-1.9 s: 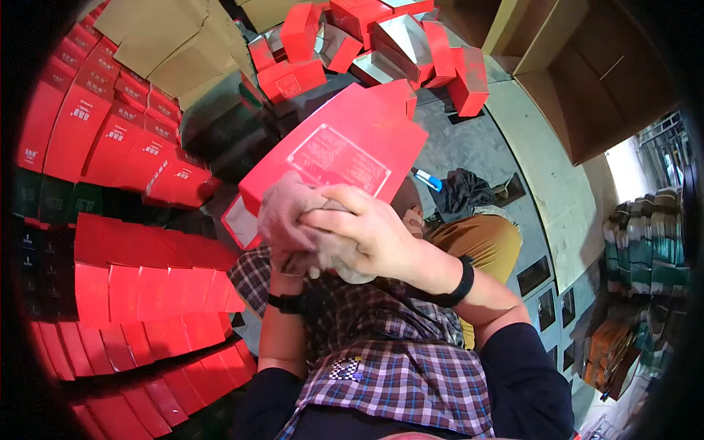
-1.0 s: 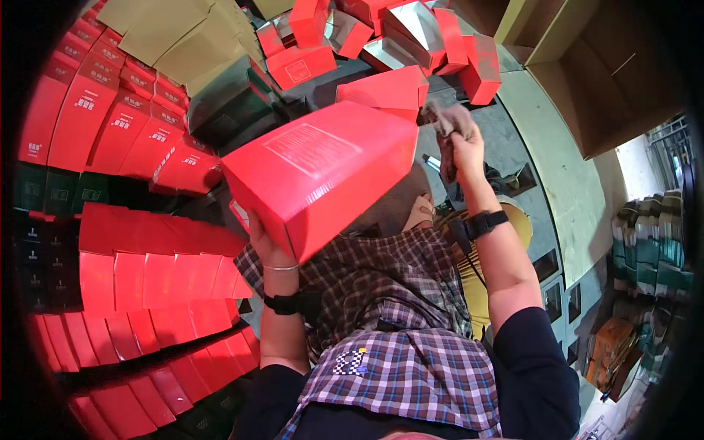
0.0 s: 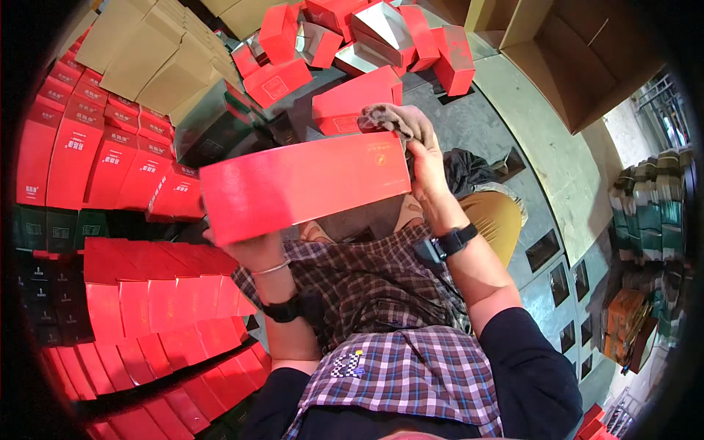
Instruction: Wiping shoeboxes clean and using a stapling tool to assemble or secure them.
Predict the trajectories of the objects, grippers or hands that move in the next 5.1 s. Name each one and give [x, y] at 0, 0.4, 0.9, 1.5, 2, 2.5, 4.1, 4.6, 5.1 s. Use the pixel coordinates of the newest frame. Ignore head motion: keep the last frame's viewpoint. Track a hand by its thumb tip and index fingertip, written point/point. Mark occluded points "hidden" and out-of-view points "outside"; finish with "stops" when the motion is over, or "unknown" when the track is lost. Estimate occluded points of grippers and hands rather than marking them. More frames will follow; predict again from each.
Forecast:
pinkish-brown wiping cloth: [394, 121] [283, 137] [407, 170] [431, 146] [415, 147] [435, 142] [311, 139] [418, 157] [264, 187]
red shoebox with white interior: [306, 185] [309, 183] [276, 179] [240, 202] [245, 211] stops
red shoebox with white interior: [361, 90] [361, 90] [361, 90] [361, 90] [361, 90] [369, 148] [342, 204] [275, 127] [331, 149]
red shoebox with white interior: [347, 122] [347, 122] [347, 122] [347, 122] [341, 55] [386, 156] stops
left hand: [211, 227]/[222, 192] [263, 189]/[285, 159] [214, 208]/[221, 186] [267, 174]/[244, 171] [361, 119]/[354, 96] [370, 189]/[366, 178] [241, 139]/[297, 112] [163, 178]/[174, 149] [312, 175]/[296, 162]
right hand: [406, 143]/[410, 108] [306, 180]/[296, 151] [413, 168]/[413, 147] [441, 151]/[441, 130] [425, 155]/[430, 134] [443, 145]/[448, 127] [332, 182]/[310, 171] [425, 160]/[424, 132] [299, 218]/[279, 206]

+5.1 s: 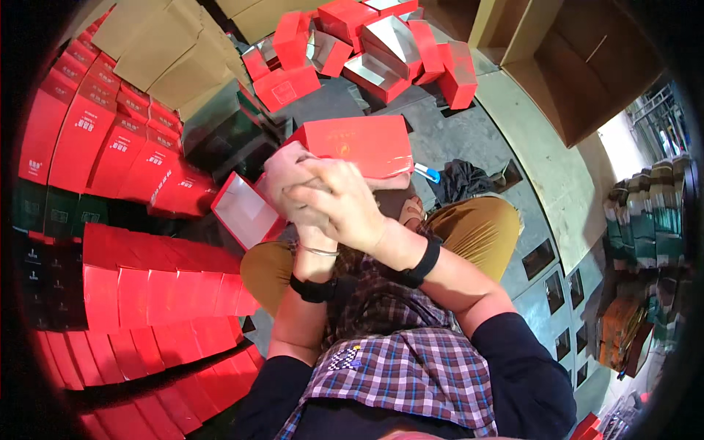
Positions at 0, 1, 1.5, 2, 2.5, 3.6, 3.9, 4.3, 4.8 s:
pinkish-brown wiping cloth: [286, 176] [379, 91] [366, 79] [384, 185] [438, 157] [431, 147] [433, 141] [389, 101] [401, 183]
red shoebox with white interior: [347, 148] [337, 191] [304, 183] [240, 178] [238, 200] stops
red shoebox with white interior: [405, 151] [405, 151] [405, 151] [405, 151] [405, 151] [370, 156] [375, 142] [377, 155] [287, 125]
left hand: [328, 171]/[312, 158] [276, 247]/[296, 221] [290, 257]/[300, 241] [211, 205]/[215, 193] [263, 186]/[249, 177] [374, 206]/[372, 198] [363, 181]/[365, 181] [362, 177]/[369, 172] [291, 152]/[299, 140]
right hand: [316, 210]/[300, 194] [396, 108]/[388, 86] [368, 96]/[364, 62] [395, 195]/[384, 174] [448, 160]/[449, 141] [454, 141]/[451, 133] [454, 133]/[454, 124] [394, 119]/[386, 95] [410, 183]/[398, 162]

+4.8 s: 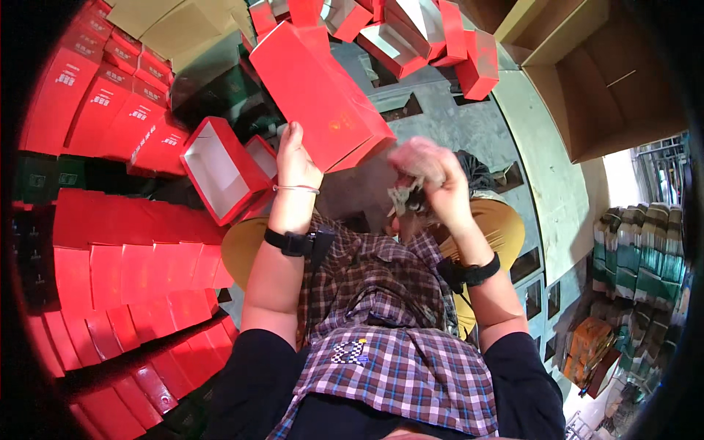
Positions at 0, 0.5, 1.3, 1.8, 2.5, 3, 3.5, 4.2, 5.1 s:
pinkish-brown wiping cloth: [416, 174] [358, 152] [447, 69] [412, 114] [409, 109] [422, 114] [374, 185] [447, 140] [468, 142]
red shoebox with white interior: [319, 99] [369, 137] [372, 159] [365, 140] [385, 183] [403, 227] [367, 119] [197, 173] [200, 180]
left hand: [294, 120]/[305, 107] [296, 170]/[311, 159] [288, 191]/[303, 178] [371, 188]/[373, 164] [378, 264]/[392, 239] [298, 215]/[391, 177] [383, 251]/[384, 236] [248, 182]/[243, 173] [345, 77]/[344, 67]
right hand: [425, 175]/[418, 151] [377, 183]/[373, 163] [446, 73]/[449, 43] [423, 137]/[426, 106] [426, 128]/[423, 93] [436, 144]/[435, 100] [390, 227]/[382, 208] [460, 147]/[453, 122] [474, 142]/[477, 132]

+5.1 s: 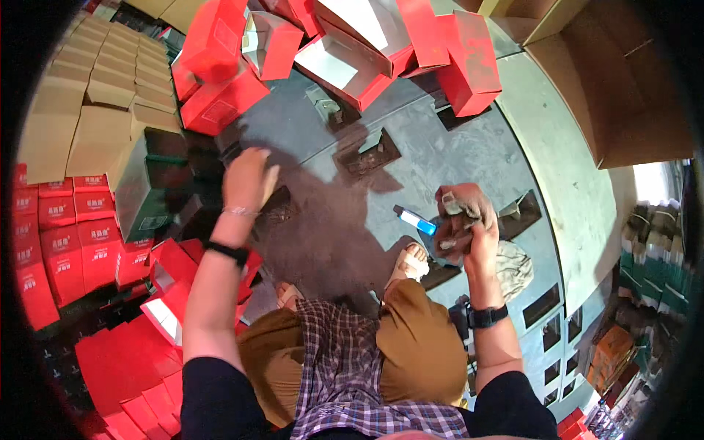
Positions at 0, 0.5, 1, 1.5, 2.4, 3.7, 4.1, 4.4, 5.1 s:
pinkish-brown wiping cloth: [460, 218] [453, 205] [452, 207] [458, 223] [284, 307] [238, 381] [441, 268] [378, 372] [383, 300]
red shoebox with white interior: [365, 22] [364, 22] [356, 98] [316, 188] [307, 380] [232, 318] [244, 343] [240, 362] [237, 383]
red shoebox with white interior: hidden [401, 60] [410, 136] [369, 163] [314, 366] stops
left hand: [274, 168]/[267, 153] [385, 72]/[385, 43] [355, 164]/[353, 163] [340, 223]/[338, 211] [300, 331]/[320, 308] [161, 331]/[158, 309] [176, 358]/[170, 342] [157, 375]/[157, 360] [180, 383]/[178, 366]
right hand: [469, 217]/[473, 198] [461, 208]/[468, 198] [460, 211]/[468, 197] [471, 222]/[477, 207] [316, 319]/[276, 314] [297, 383]/[269, 409] [424, 272]/[438, 249] [379, 377]/[378, 362] [373, 303]/[376, 285]

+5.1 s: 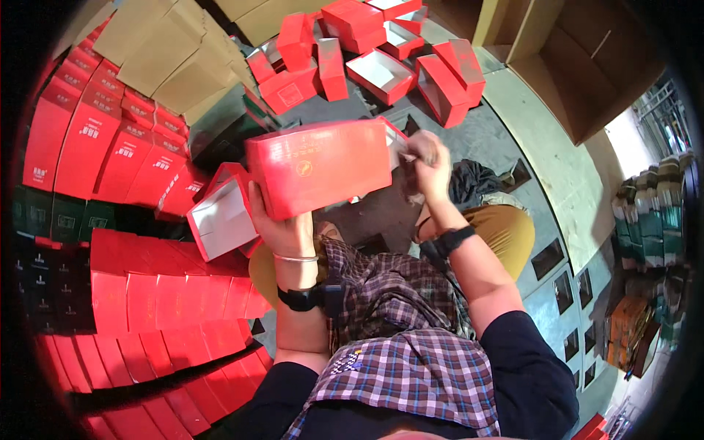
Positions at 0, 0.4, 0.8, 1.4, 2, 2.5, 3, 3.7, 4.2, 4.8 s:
pinkish-brown wiping cloth: [419, 152] [391, 130] [345, 169] [348, 205] [423, 110] [428, 149] [341, 169] [352, 172] [358, 174] [430, 174]
red shoebox with white interior: [319, 165] [300, 163] [274, 141] [330, 158] [329, 174] [330, 180] [279, 187] [332, 169] [387, 209] [307, 175]
left hand: [248, 187]/[262, 161] [288, 169]/[314, 150] [302, 171]/[330, 156] [283, 214]/[307, 188] [259, 206]/[271, 187] [261, 190]/[273, 172] [298, 208]/[284, 182] [234, 200]/[239, 177] [307, 182]/[327, 167] [264, 192]/[278, 172]
right hand: [412, 158]/[415, 136] [404, 155]/[410, 114] [380, 189]/[356, 175] [378, 224]/[356, 203] [431, 116]/[433, 82] [423, 164]/[429, 136] [330, 216]/[328, 190] [432, 167]/[442, 146] [337, 210]/[328, 193] [434, 179]/[437, 160]

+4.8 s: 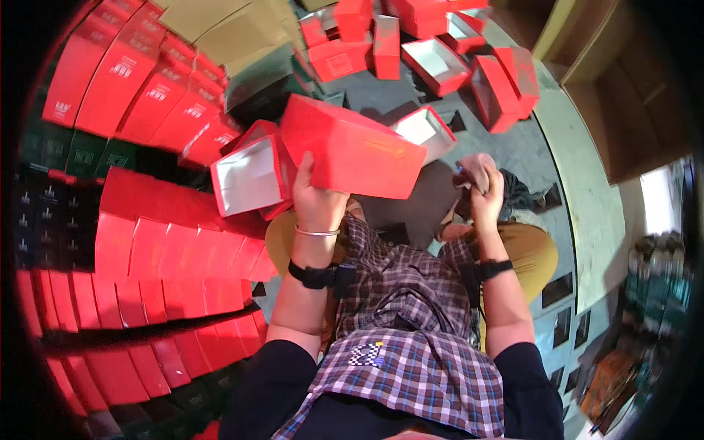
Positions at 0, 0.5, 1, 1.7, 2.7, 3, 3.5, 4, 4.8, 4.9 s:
pinkish-brown wiping cloth: [473, 176] [481, 173] [483, 162] [502, 118] [522, 104] [469, 122] [424, 107] [402, 165] [414, 146] [408, 156]
red shoebox with white interior: [350, 148] [219, 135] [244, 142] stops
red shoebox with white interior: [420, 134] [420, 134] [411, 133] [447, 134] [441, 155] [435, 177] [417, 157] [414, 155] [429, 146] [423, 139]
left hand: [302, 157]/[321, 139] [252, 157]/[237, 149] [406, 180]/[403, 162] [417, 178]/[422, 175] [413, 196]/[418, 179] [421, 195]/[427, 178] [416, 198]/[418, 179] [361, 117]/[416, 123] [398, 97]/[432, 116] [397, 99]/[429, 113]
right hand: [476, 183]/[483, 164] [486, 181]/[488, 160] [492, 170]/[501, 150] [508, 131]/[515, 108] [548, 110]/[531, 90] [491, 99]/[500, 73] [444, 132]/[443, 96] [428, 179]/[415, 153] [433, 159]/[416, 139] [435, 171]/[418, 152]

